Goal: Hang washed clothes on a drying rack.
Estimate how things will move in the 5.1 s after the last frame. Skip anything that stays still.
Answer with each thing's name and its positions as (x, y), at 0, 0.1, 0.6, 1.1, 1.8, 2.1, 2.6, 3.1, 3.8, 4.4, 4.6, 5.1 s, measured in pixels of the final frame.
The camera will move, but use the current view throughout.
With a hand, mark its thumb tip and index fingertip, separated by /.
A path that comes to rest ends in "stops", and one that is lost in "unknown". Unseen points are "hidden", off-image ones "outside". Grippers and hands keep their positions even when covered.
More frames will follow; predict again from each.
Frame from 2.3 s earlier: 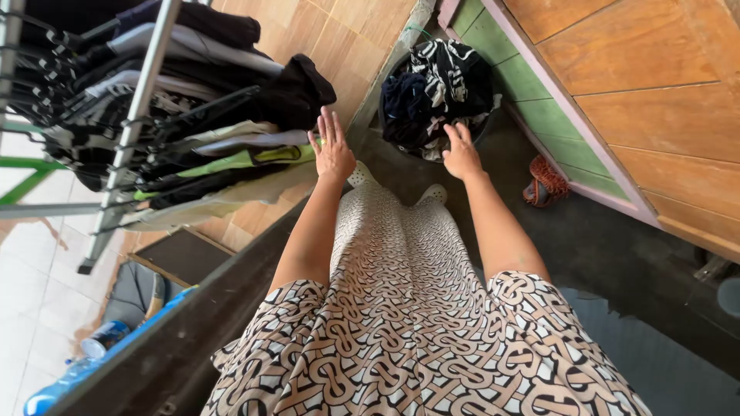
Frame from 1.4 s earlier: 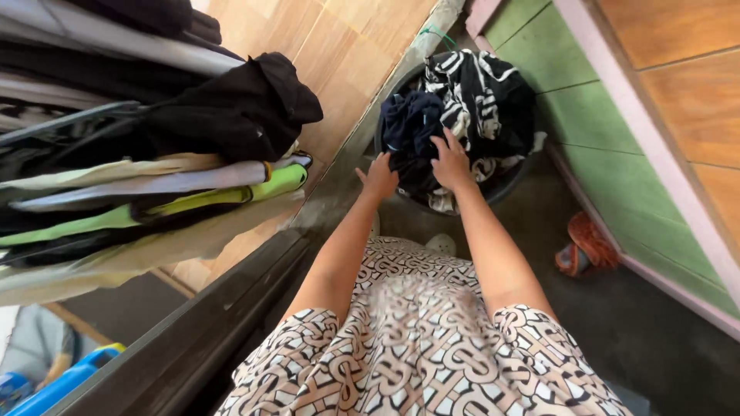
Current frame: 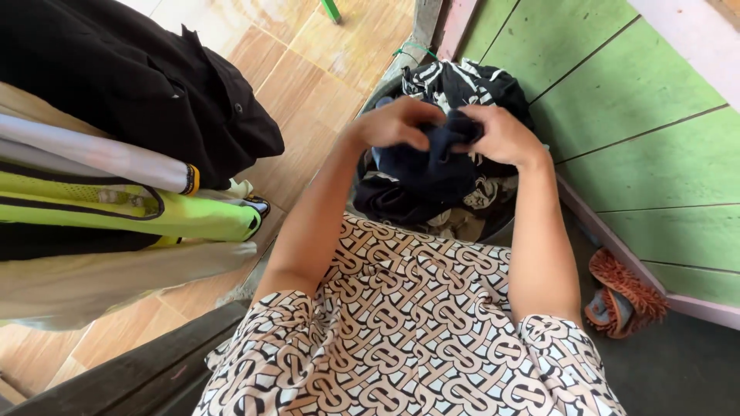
navy shorts with light blue trim: (432, 162) (433, 156) (435, 126) (420, 153) (481, 39) hidden hidden hidden hidden hidden hidden hidden
left hand: (423, 148)/(444, 130) (417, 119)/(416, 129) (391, 100)/(406, 65) (402, 126)/(405, 107) (394, 2)/outside unknown
right hand: (460, 151)/(450, 108) (486, 143)/(467, 121) (470, 153)/(466, 126) (441, 138)/(445, 121) (521, 26)/(522, 15) unknown

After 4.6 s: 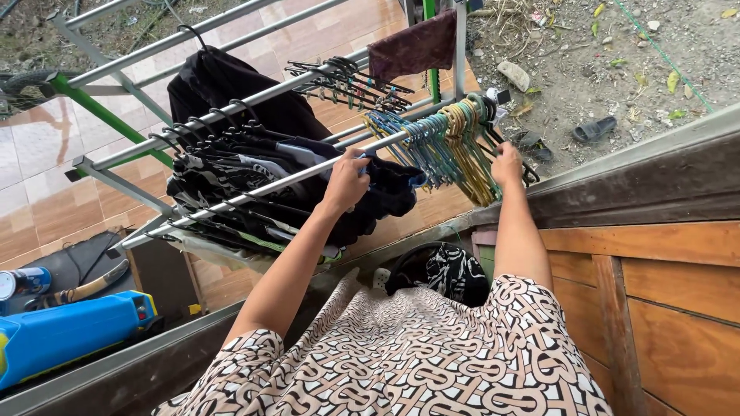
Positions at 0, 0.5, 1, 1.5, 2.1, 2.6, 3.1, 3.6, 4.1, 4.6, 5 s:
navy shorts with light blue trim: (388, 186) (391, 186) (399, 196) (386, 223) (374, 226) (426, 240) (427, 238) (421, 220) (413, 227) (422, 238) (409, 258)
green plastic hanger: (493, 148) (510, 181) (493, 227) (447, 291) (342, 330) (391, 291) (404, 311) (402, 250) (391, 261) (394, 272) (410, 290)
left hand: (362, 174)/(371, 159) (366, 176)/(374, 161) (378, 173)/(386, 155) (378, 184)/(389, 165) (327, 139)/(331, 139) (388, 168)/(392, 171) (381, 191)/(382, 183) (366, 181)/(365, 168) (362, 178)/(358, 169) (387, 197)/(385, 179) (366, 202)/(375, 211)
right hand: (497, 153)/(496, 145) (526, 195)/(528, 181) (508, 223)/(516, 222) (546, 240)/(535, 210) (432, 236)/(421, 229) (443, 205)/(437, 201) (466, 219)/(464, 206) (514, 214)/(516, 213) (479, 212)/(487, 208) (457, 222)/(475, 228) (444, 249)/(453, 247)

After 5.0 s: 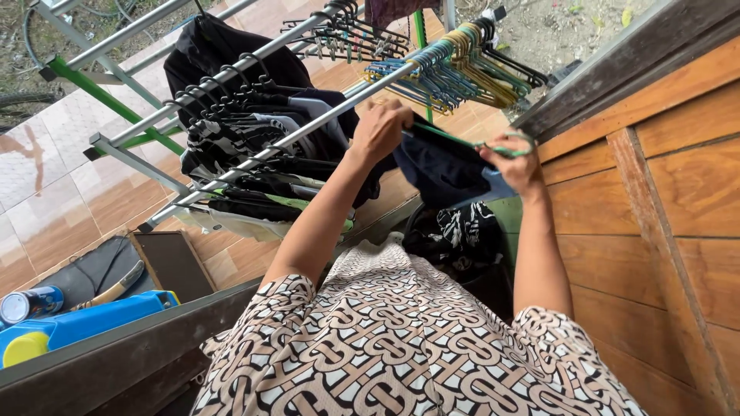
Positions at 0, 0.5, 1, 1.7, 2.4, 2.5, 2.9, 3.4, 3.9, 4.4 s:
navy shorts with light blue trim: (445, 168) (416, 173) (368, 154) (370, 135) (370, 145) (371, 147) (377, 135) (384, 117) (400, 125) (379, 120)
green plastic hanger: (474, 143) (505, 90) (418, 122) (411, 99) stops
black plastic hanger: (520, 67) (520, 67) (520, 67) (520, 67) (494, 73) (501, 68) (533, 52) (487, 80) (437, 66) (412, 68)
left hand: (398, 119)/(407, 126) (392, 131)/(405, 132) (354, 139)/(371, 133) (361, 123)/(366, 114) (353, 132)/(363, 132) (355, 131)/(363, 132) (363, 118)/(370, 118) (365, 105)/(388, 88) (401, 79)/(406, 73) (371, 66)/(378, 67)
right hand: (477, 152)/(485, 149) (540, 119)/(531, 109) (421, 111)/(422, 111) (446, 70)/(450, 67) (488, 73)/(490, 70) (498, 69)/(501, 66) (543, 70)/(542, 62) (519, 89)/(510, 81) (467, 84)/(464, 89) (432, 135)/(426, 116)

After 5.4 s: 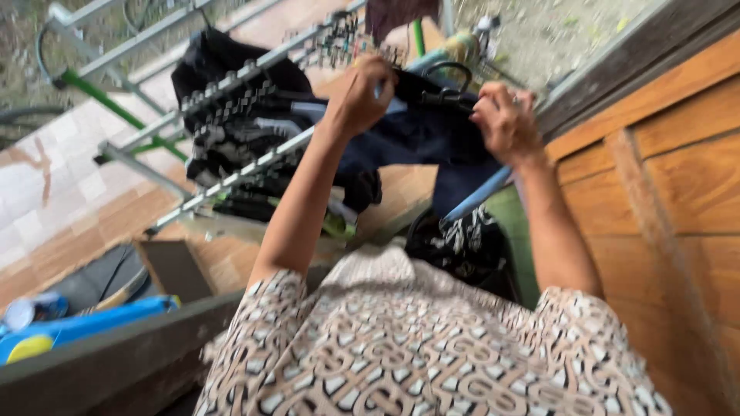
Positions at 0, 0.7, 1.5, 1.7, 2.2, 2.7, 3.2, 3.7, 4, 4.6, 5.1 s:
navy shorts with light blue trim: (428, 139) (447, 122) (456, 149) (446, 146) (385, 151) (377, 146) (344, 153) (341, 173) (342, 156) stops
black plastic hanger: (445, 98) (482, 78) (479, 113) (464, 117) (377, 125) (361, 119) (327, 125) (307, 141) (299, 124) stops
left hand: (388, 86)/(391, 84) (411, 97)/(410, 79) (360, 110)/(359, 95) (345, 137)/(348, 130) (342, 197)/(337, 164) (326, 197)/(332, 171) (323, 198)/(335, 170) (321, 194)/(329, 167) (313, 189)/(313, 155) (363, 218)/(368, 189) (393, 247)/(393, 227)
right hand: (480, 104)/(486, 104) (512, 94)/(518, 97) (524, 129)/(529, 127) (505, 136)/(513, 134) (419, 143)/(420, 140) (407, 135)/(409, 130) (365, 138)/(366, 134) (341, 153)/(339, 149) (359, 170)/(353, 142) (416, 252)/(419, 244) (441, 258)/(455, 249)

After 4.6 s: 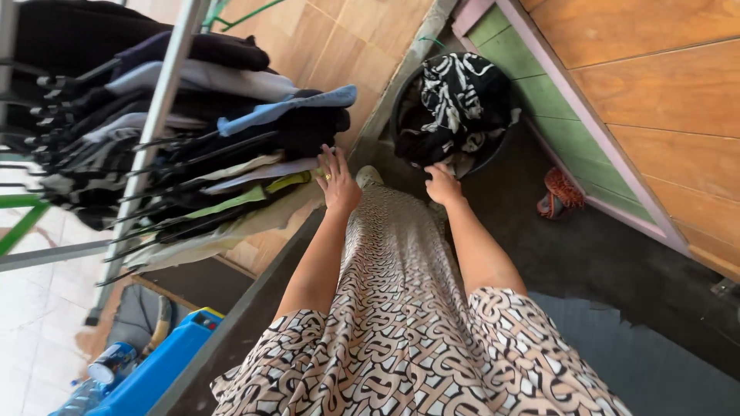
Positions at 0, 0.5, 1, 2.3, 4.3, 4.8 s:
black and white patterned garment: (462, 92) (462, 92) (462, 92) (481, 98) (470, 93) (467, 96)
black garment with pink print: hidden hidden (415, 143) (424, 105) (430, 138) (430, 138)
left hand: (349, 183)/(336, 147) (399, 182)/(388, 158) (428, 190)/(422, 155) (418, 75)/(419, 78) (431, 116)/(424, 104) (430, 104)/(425, 72)
right hand: (427, 180)/(426, 167) (457, 164)/(468, 144) (443, 140)/(469, 98) (501, 109)/(499, 85) (470, 121)/(475, 82) unknown

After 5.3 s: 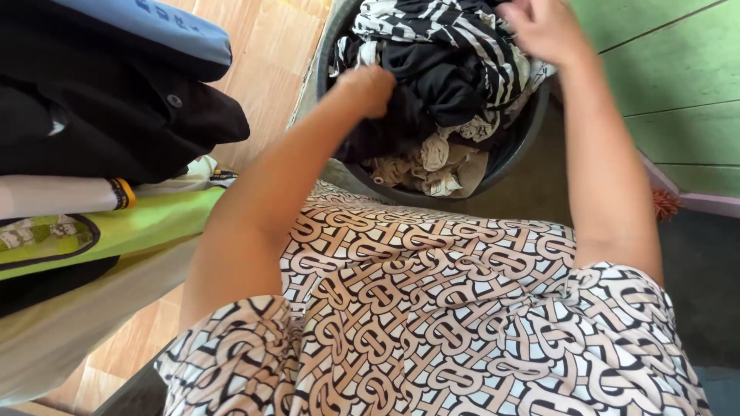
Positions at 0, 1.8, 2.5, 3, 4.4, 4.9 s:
black and white patterned garment: (451, 52) hidden (458, 1) stops
light grey speckled garment: hidden (435, 93) (397, 103) (586, 20) hidden hidden
left hand: (380, 104)/(381, 87) (411, 51)/(410, 31) (393, 50)/(395, 44) outside unknown
right hand: (517, 48)/(521, 48) outside (440, 113)/(447, 95) outside unknown

